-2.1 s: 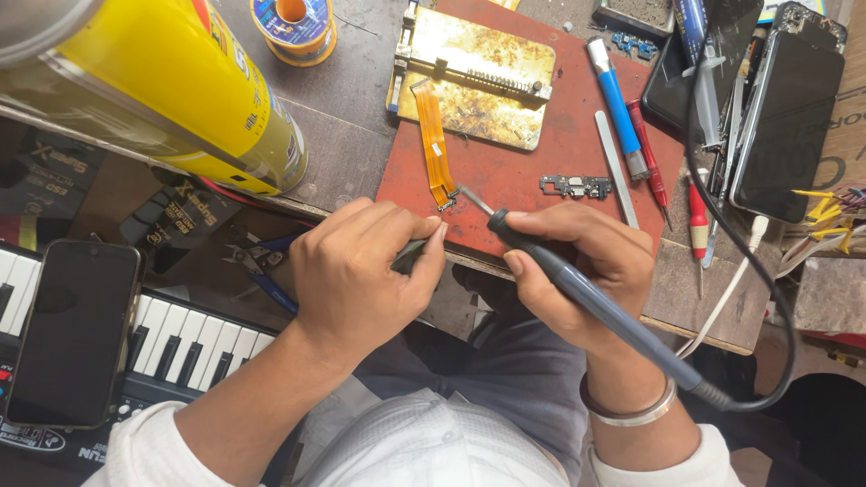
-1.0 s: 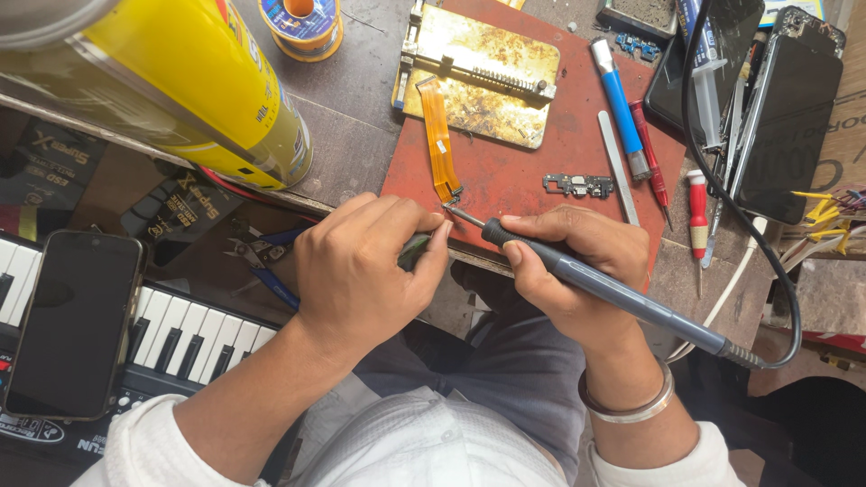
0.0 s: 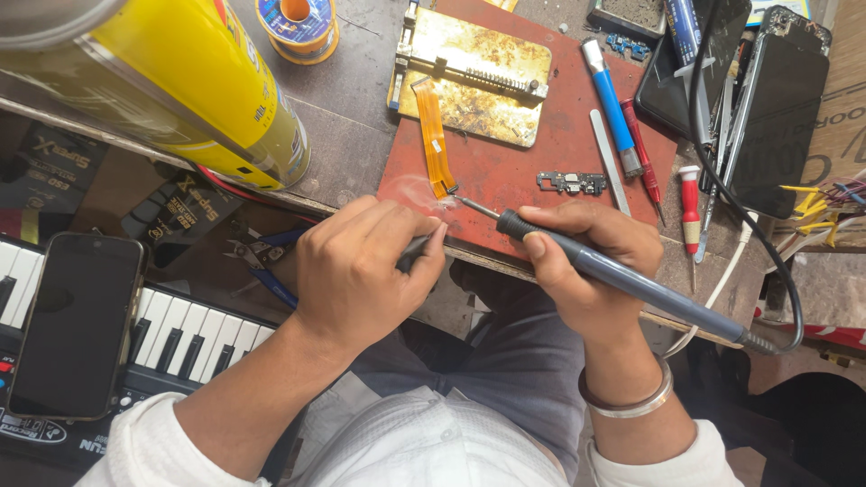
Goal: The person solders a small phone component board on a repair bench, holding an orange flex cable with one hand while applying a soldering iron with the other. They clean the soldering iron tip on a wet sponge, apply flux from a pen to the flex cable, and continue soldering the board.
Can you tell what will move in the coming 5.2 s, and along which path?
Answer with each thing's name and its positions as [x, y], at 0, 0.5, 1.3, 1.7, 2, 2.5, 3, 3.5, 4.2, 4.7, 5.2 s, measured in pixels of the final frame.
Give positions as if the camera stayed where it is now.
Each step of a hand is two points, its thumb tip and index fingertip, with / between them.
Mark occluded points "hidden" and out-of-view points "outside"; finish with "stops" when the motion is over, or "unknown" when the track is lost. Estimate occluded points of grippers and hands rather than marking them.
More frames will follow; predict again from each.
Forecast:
grey soldering iron: [609, 272] [600, 279] [593, 279] [592, 279] [592, 280] [604, 282] [602, 269] [603, 246] [592, 254] [584, 259] [583, 259]
green desoldering wick spool: [413, 250] [412, 250] [412, 247] [414, 247] [414, 247] [410, 246] [406, 239] [402, 224] [408, 227] stops
left hand: [435, 228]/[424, 232] [435, 226]/[416, 232] [436, 222]/[417, 230] [437, 224]/[414, 229] [437, 221]/[427, 217] [437, 224]/[423, 225] [433, 222]/[417, 206] [429, 212]/[417, 206] [432, 215]/[420, 209] [431, 213]/[418, 210] [431, 211]/[421, 202]
right hand: [529, 234]/[530, 208] [512, 240]/[516, 212] [508, 239]/[511, 214] [509, 239]/[511, 214] [508, 239]/[510, 213] [521, 235]/[524, 211] [527, 225]/[530, 202] [528, 204]/[529, 185] [517, 216]/[518, 197] [508, 223]/[510, 200] [507, 223]/[510, 203]

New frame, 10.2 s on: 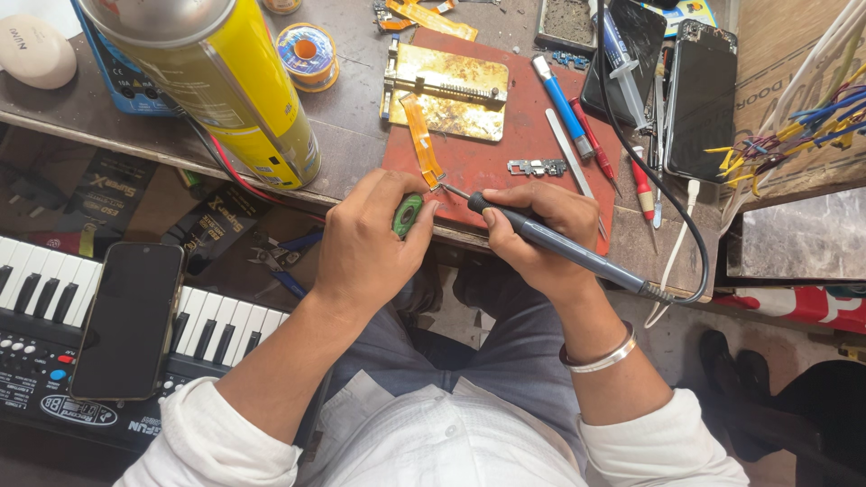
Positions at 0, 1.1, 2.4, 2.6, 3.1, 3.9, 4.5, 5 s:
grey soldering iron: [556, 242] [551, 247] [597, 204] [610, 198] [606, 202] [606, 204] [600, 208] [590, 229]
green desoldering wick spool: [407, 214] [404, 218] [455, 149] [501, 123] [522, 89] stops
orange flex cable: [421, 139] [421, 139] [421, 139] [420, 143] [417, 152] [413, 166] [445, 175] [436, 192]
left hand: [429, 203]/[420, 187] [427, 207]/[417, 193] [462, 141]/[445, 120] [509, 112]/[487, 95] [476, 87]/[474, 75] [411, 168]/[416, 164] [445, 176]/[455, 162] [433, 190]/[435, 171]
right hand: [491, 212]/[493, 193] [484, 218]/[484, 200] [569, 161]/[573, 139] [594, 154]/[598, 130] [590, 156]/[594, 131] [586, 158]/[591, 137] [572, 171]/[576, 135] [539, 195]/[554, 176]

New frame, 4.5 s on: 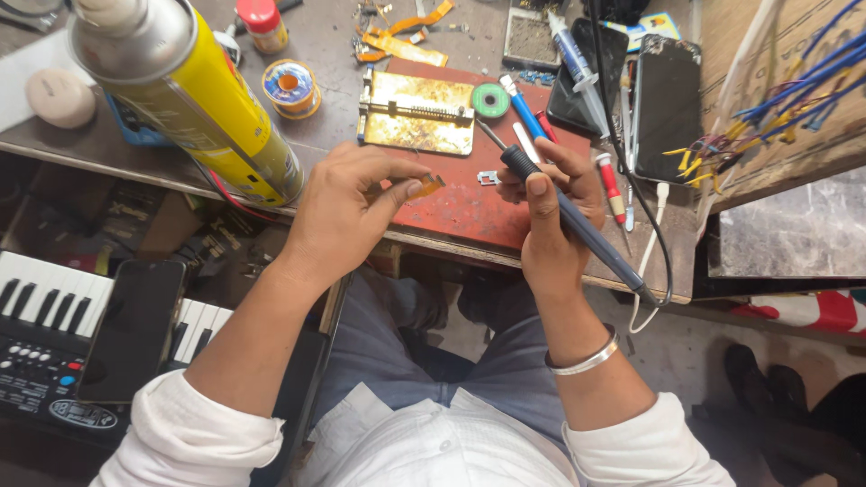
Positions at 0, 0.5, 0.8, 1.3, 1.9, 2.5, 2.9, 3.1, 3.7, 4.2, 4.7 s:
grey soldering iron: [568, 212] [557, 233] [550, 244] [545, 282] [539, 283] [541, 282] [544, 283] [542, 281] stops
orange flex cable: [419, 188] [414, 204] [418, 209] stops
left hand: [418, 188]/[427, 175] [411, 202]/[410, 185] [413, 217]/[410, 196] stops
right hand: [537, 179]/[542, 145] [508, 203]/[523, 185] [491, 220]/[513, 200] [476, 250]/[493, 232] [471, 248]/[489, 232] [473, 245]/[490, 231] [473, 247]/[491, 233] [474, 246]/[491, 232] stops

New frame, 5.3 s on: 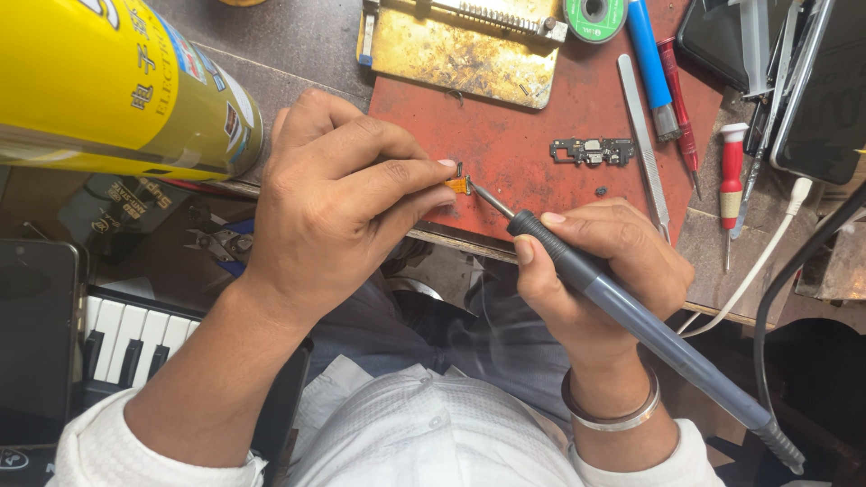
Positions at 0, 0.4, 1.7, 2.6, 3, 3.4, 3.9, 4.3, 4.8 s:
grey soldering iron: [624, 311] [623, 311] [636, 320] [630, 321] [631, 318] [629, 314] [626, 311] [628, 310] [644, 306]

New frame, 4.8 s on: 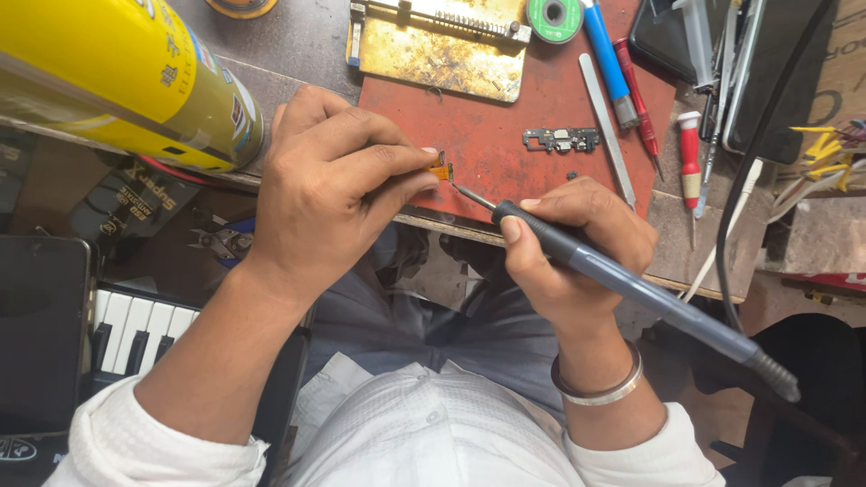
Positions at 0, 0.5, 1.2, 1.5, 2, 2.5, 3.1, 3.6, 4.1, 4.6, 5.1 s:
grey soldering iron: [614, 279] [631, 278] [643, 288] [641, 274] [641, 244] [635, 235] [558, 212] [717, 184] outside outside outside
orange flex cable: [437, 172] [440, 159] [444, 147] [432, 150] [439, 155] [430, 161] [438, 174] [434, 153] [435, 144] [427, 144] [424, 141]
left hand: [432, 182]/[426, 155] [439, 171]/[432, 150] [435, 155]/[426, 136] [433, 162]/[433, 143] [419, 155]/[434, 139] [407, 155]/[432, 139] [417, 160]/[424, 132] [415, 145]/[423, 131] [417, 139]/[424, 128] [425, 155]/[429, 134] [424, 158]/[425, 136]
right hand: [514, 213]/[539, 206] [532, 173]/[551, 171] [526, 146]/[544, 140] [533, 156]/[549, 147] [541, 161]/[572, 144] [579, 178]/[588, 130] [474, 180]/[512, 116] [620, 115]/[644, 52] outside outside [474, 96]/[467, 40]

